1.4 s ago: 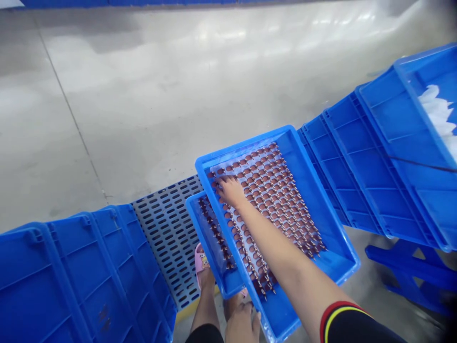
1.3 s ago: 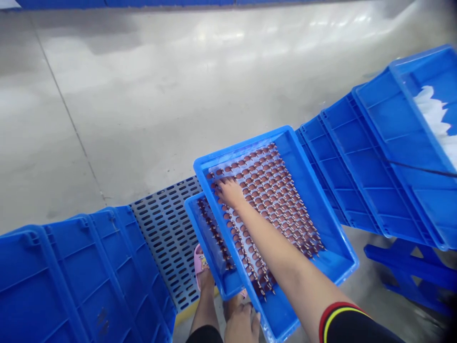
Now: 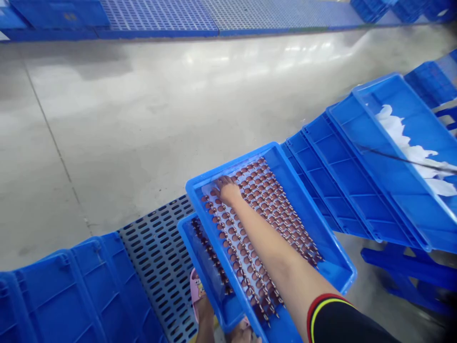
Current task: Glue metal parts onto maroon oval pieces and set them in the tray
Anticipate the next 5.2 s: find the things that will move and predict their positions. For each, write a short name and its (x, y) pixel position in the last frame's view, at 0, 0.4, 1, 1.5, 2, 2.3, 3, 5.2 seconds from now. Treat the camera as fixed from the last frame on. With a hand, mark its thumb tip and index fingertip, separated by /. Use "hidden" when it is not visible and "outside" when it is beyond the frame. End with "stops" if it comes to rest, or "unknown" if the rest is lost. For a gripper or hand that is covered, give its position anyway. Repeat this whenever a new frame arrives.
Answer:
left hand: (232, 301)/(230, 293) (241, 309)/(238, 300) unknown
right hand: (213, 190)/(214, 183) (218, 191)/(219, 185) (229, 183)/(231, 177) (239, 180)/(242, 175) (246, 172)/(248, 167) (250, 172)/(251, 168) (245, 184)/(246, 179) (221, 189)/(221, 183)

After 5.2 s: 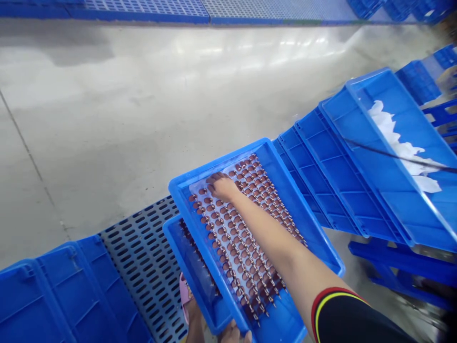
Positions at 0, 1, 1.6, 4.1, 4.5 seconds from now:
left hand: (238, 317)/(234, 308) (216, 295)/(214, 293) (218, 289)/(216, 287) unknown
right hand: (209, 188)/(209, 182) (233, 178)/(235, 174) (244, 170)/(246, 166) unknown

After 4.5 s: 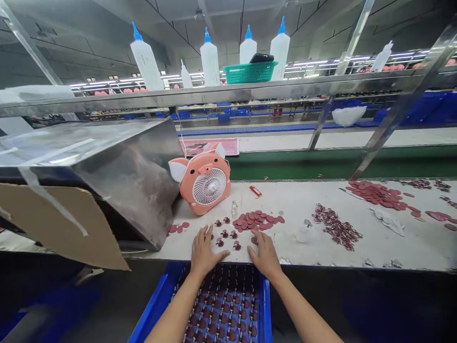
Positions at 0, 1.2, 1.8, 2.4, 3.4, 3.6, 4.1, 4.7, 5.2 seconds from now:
handful of maroon oval pieces with metal parts: (226, 235) (209, 243) hidden hidden hidden hidden hidden hidden hidden
left hand: (225, 249)/(213, 225) (198, 229)/(207, 231) unknown
right hand: (249, 245)/(251, 231) (229, 224)/(224, 228) unknown

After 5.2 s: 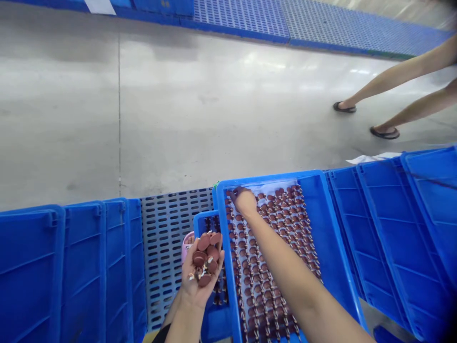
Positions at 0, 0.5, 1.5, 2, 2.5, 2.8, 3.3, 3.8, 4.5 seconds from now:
handful of maroon oval pieces with metal parts: (206, 257) (207, 257) (230, 256) (221, 254) (220, 251) (221, 251) (221, 252) (221, 252) (231, 252)
left hand: (200, 243)/(205, 235) (202, 242)/(206, 235) (229, 242)/(232, 238) (220, 237)/(226, 233) (220, 235)/(225, 231) (219, 234)/(224, 230) (219, 235)/(224, 232) (219, 235)/(224, 231) (231, 235)/(236, 232)
right hand: (231, 193)/(236, 193) (229, 193)/(232, 192) (246, 244)/(241, 231) (245, 200)/(244, 195) (241, 197)/(240, 192) (243, 200)/(247, 199) (240, 203)/(244, 201) (248, 196)/(251, 193) (251, 234)/(249, 232)

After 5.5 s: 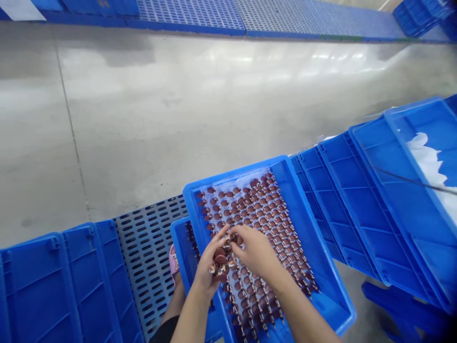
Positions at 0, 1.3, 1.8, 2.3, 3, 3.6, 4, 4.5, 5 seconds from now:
handful of maroon oval pieces with metal parts: (221, 259) (215, 256) (215, 256) (214, 255) (228, 259) (233, 257) (236, 255) (228, 251) (225, 251)
left hand: (224, 239)/(227, 225) (217, 237)/(222, 227) (217, 237)/(222, 228) (215, 236)/(221, 226) (235, 243)/(237, 227) (237, 238)/(241, 239) (243, 238)/(241, 229) (229, 236)/(229, 228) (226, 235)/(227, 226)
right hand: (235, 242)/(231, 240) (220, 193)/(222, 186) (222, 194)/(226, 187) (226, 197)/(228, 190) (239, 256)/(235, 250) (252, 242)/(245, 234) (244, 241)/(242, 232) (236, 187)/(239, 185) (233, 185)/(237, 184)

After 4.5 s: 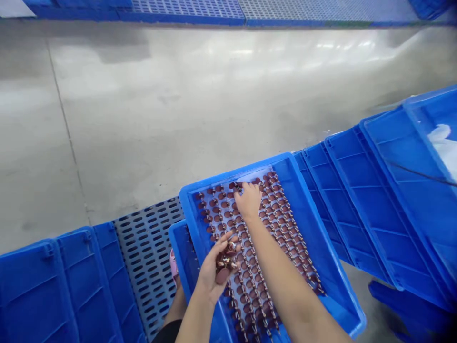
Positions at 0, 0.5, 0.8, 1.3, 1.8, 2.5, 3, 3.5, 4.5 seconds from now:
handful of maroon oval pieces with metal parts: (227, 259) (224, 259) (225, 259) (236, 264) (231, 259) (228, 260) (228, 260) (228, 259) (230, 256)
left hand: (228, 243)/(228, 233) (225, 242)/(227, 231) (228, 244)/(230, 230) (240, 248)/(242, 241) (235, 245)/(234, 234) stops
right hand: (236, 188)/(239, 186) (232, 186)/(237, 184) (244, 231)/(241, 228) (245, 249)/(242, 250) (251, 200)/(253, 199) (245, 202)/(250, 203) (242, 193)/(246, 193) (252, 191)/(257, 192) (240, 249)/(240, 245)

